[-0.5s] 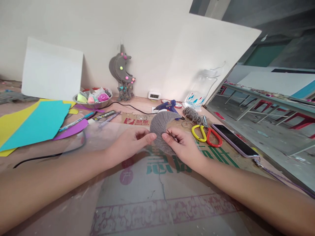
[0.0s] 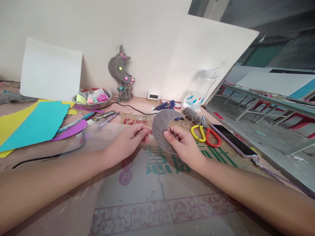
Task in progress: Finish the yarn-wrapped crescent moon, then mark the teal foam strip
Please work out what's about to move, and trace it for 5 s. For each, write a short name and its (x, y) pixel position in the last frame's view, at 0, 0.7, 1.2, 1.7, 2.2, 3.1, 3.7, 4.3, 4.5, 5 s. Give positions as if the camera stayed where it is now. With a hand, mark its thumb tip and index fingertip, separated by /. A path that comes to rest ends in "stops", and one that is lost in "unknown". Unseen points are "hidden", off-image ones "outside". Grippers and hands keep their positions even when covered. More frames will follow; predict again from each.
gray yarn-wrapped crescent moon: (159, 127) (158, 128) (157, 129) (156, 130) (156, 130) (156, 130) (156, 132) (156, 130) (155, 128) (152, 121)
small thread snips: (176, 136) (173, 139) (173, 138) (172, 137) (171, 137) (171, 137) (171, 140) (172, 140) (172, 138) (164, 138)
left hand: (149, 129)/(149, 140) (149, 131)/(149, 145) (155, 140)/(152, 146) (158, 145)/(155, 149) (159, 149)/(158, 154) (159, 148)/(156, 153) (157, 142)/(157, 150) (157, 145)/(155, 149) (158, 145)/(157, 147) (156, 139)/(155, 142)
right hand: (164, 132)/(169, 141) (161, 135)/(167, 142) (161, 135)/(166, 142) (161, 135)/(166, 144) (160, 137)/(167, 145) (160, 136)/(162, 145) (160, 138)/(168, 149) (161, 137)/(170, 147) (163, 135)/(166, 142) (168, 142)/(164, 136)

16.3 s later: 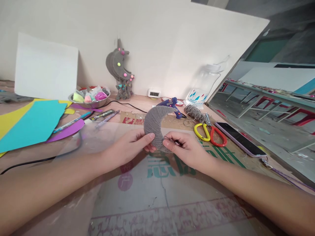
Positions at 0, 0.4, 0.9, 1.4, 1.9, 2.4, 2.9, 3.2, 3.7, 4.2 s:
gray yarn-wrapped crescent moon: (153, 125) (152, 124) (151, 126) (156, 133) (157, 134) (151, 125) stops
small thread snips: (175, 142) (174, 142) (174, 144) (173, 139) (172, 136) (168, 138) stops
left hand: (156, 134)/(156, 144) (160, 147)/(166, 144) (156, 134)/(154, 144) (163, 151)/(168, 144) (164, 152)/(168, 146) (158, 141)/(155, 145) stops
right hand: (163, 142)/(167, 149) (163, 142)/(166, 149) (161, 143)/(166, 150) (162, 139)/(170, 149) (163, 139)/(170, 148) (171, 141)/(168, 136) (168, 142)/(167, 137) stops

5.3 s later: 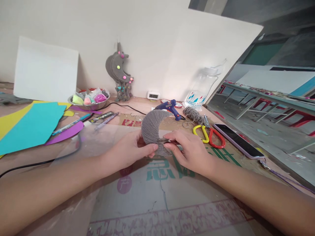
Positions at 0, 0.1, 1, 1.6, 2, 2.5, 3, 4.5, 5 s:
gray yarn-wrapped crescent moon: (150, 128) (150, 129) (151, 129) (152, 130) (151, 129) (153, 127) (158, 134) (161, 133) (158, 133)
small thread snips: (166, 141) (166, 141) (171, 137) (174, 146) (173, 140) (171, 144) (174, 142) (174, 136) (172, 140)
left hand: (158, 146)/(155, 149) (158, 146)/(155, 150) (157, 145)/(155, 149) (154, 134)/(154, 150) (160, 145)/(158, 151) (158, 140)/(157, 145) (163, 156)/(165, 157) (164, 156)/(163, 161) (164, 156)/(167, 158)
right hand: (167, 144)/(165, 139) (167, 144)/(165, 140) (168, 142)/(167, 135) (162, 147)/(165, 152) (163, 142)/(167, 151) (161, 147)/(161, 151) (163, 143)/(173, 152) (166, 138)/(172, 149) (162, 143)/(170, 151)

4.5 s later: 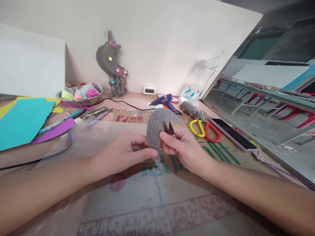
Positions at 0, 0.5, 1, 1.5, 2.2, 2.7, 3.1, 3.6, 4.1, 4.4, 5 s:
gray yarn-wrapped crescent moon: (156, 128) (153, 128) (153, 128) (153, 127) (143, 120) (143, 118) (142, 119) (142, 119) (144, 119) stops
small thread snips: (169, 130) (167, 135) (168, 134) (167, 133) (162, 136) (161, 137) stops
left hand: (159, 151)/(158, 156) (159, 152)/(162, 154) (157, 148)/(161, 150) (154, 148)/(166, 145) (154, 139)/(156, 137) (154, 140)/(154, 140) (154, 141)/(154, 140) (154, 142)/(156, 139) (153, 141)/(156, 140) (153, 142)/(156, 140) (154, 143)/(157, 140)
right hand: (160, 133)/(167, 145) (157, 138)/(165, 146) (157, 138)/(163, 147) (158, 137)/(163, 145) (166, 139)/(159, 130) (164, 141)/(159, 133) stops

